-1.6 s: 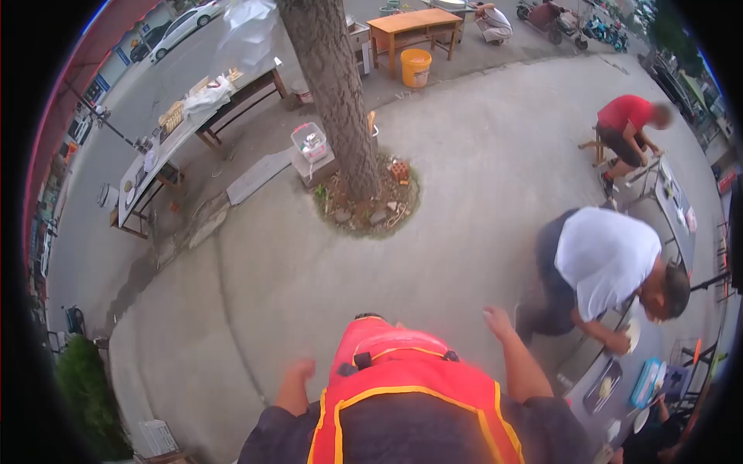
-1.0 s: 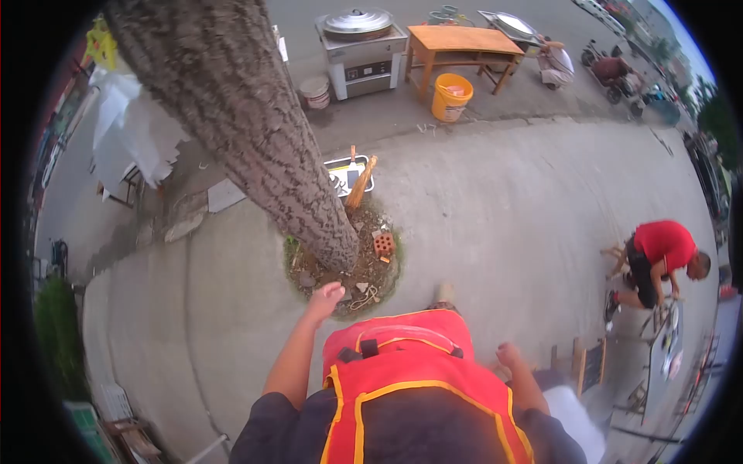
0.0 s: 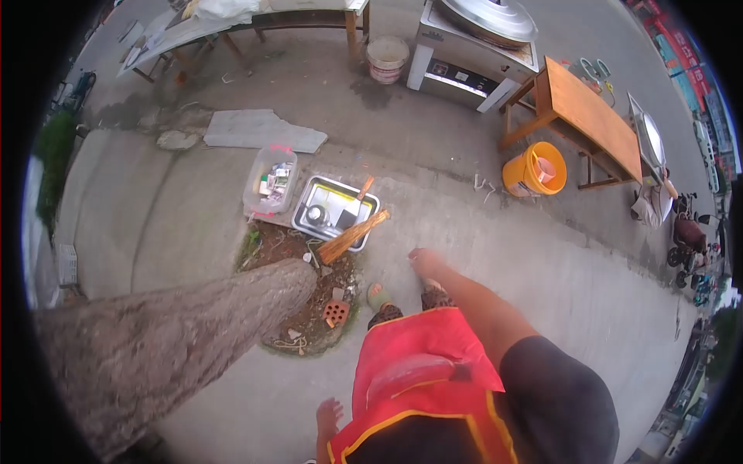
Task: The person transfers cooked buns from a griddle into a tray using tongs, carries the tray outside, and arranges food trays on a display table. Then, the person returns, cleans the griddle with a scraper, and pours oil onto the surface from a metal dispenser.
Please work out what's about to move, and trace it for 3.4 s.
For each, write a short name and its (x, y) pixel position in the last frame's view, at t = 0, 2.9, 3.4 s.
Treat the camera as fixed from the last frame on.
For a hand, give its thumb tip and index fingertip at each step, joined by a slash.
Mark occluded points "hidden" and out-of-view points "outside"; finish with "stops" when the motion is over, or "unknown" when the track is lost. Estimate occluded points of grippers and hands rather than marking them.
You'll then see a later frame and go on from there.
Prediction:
stainless steel oil dispenser: (316, 215) (373, 204) (445, 241)
left hand: (331, 404)/(334, 400) (379, 391)/(378, 388) (390, 418)/(387, 413)
right hand: (413, 262)/(411, 257) (403, 212)/(402, 221) (481, 262)/(475, 270)

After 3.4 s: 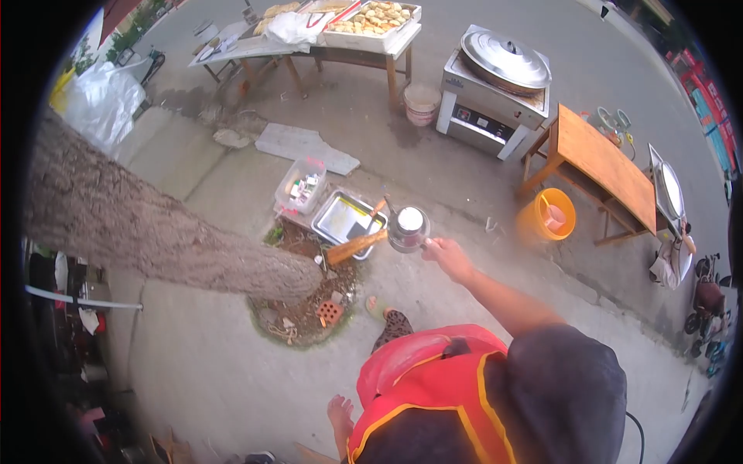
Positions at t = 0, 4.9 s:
stainless steel oil dispenser: (409, 229) (366, 342)
right hand: (429, 242)/(427, 253) (385, 376)/(388, 388)

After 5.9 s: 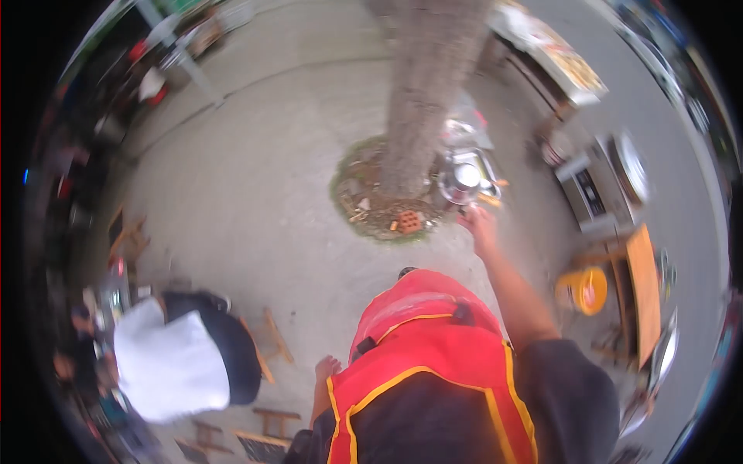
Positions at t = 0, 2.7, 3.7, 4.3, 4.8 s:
stainless steel oil dispenser: (462, 183) (66, 179) (47, 242) (42, 270) (41, 285)
right hand: (471, 206)/(468, 215) (67, 176)/(69, 175) (47, 239)/(47, 240) (42, 268)/(42, 269) (42, 283)/(42, 283)

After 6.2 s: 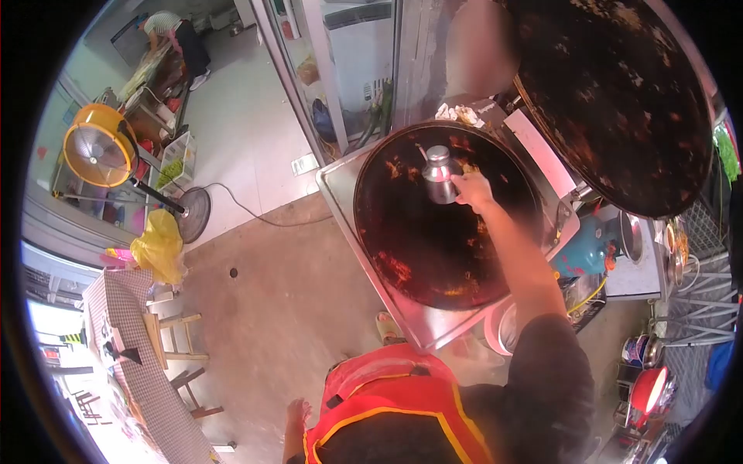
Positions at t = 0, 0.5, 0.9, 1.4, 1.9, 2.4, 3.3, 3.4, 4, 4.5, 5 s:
stainless steel oil dispenser: (440, 175) (533, 200) (509, 299) (423, 194) (516, 200) (483, 326) (484, 275) (473, 260) (555, 355) outside outside
left hand: (301, 399)/(304, 400) (286, 311)/(287, 313) (278, 264)/(282, 269) (262, 275)/(264, 276) (254, 282)/(256, 284) (275, 250)/(279, 253) (264, 263)/(268, 267) (272, 265)/(277, 270) (274, 280)/(277, 282) (382, 355)/(380, 357) (546, 452)/(543, 453)
right hand: (453, 179)/(458, 187) (541, 199)/(542, 213) (517, 301)/(520, 317) (440, 217)/(438, 208) (523, 196)/(522, 209) (480, 326)/(490, 341) (489, 276)/(498, 292) (484, 283)/(493, 276) (538, 386)/(530, 383) outside outside

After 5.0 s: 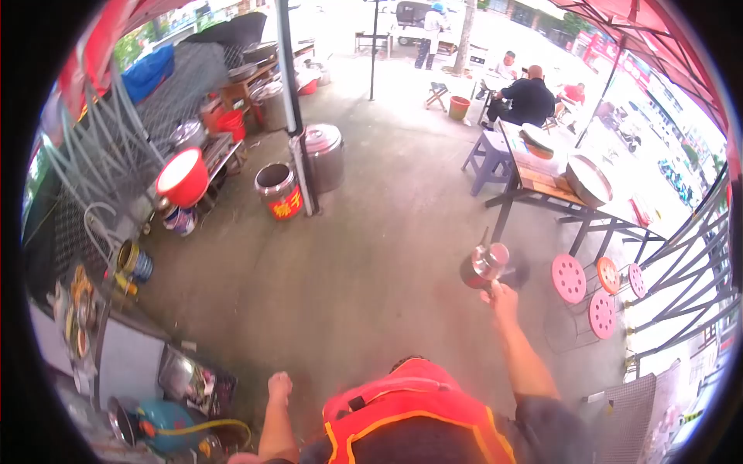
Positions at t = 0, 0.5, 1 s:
stainless steel oil dispenser: (485, 266) (464, 147) (431, 79)
left hand: (285, 374)/(289, 378) (329, 268)/(328, 273) (337, 148)/(335, 151)
right hand: (494, 281)/(492, 293) (472, 153)/(468, 159) (436, 82)/(434, 85)

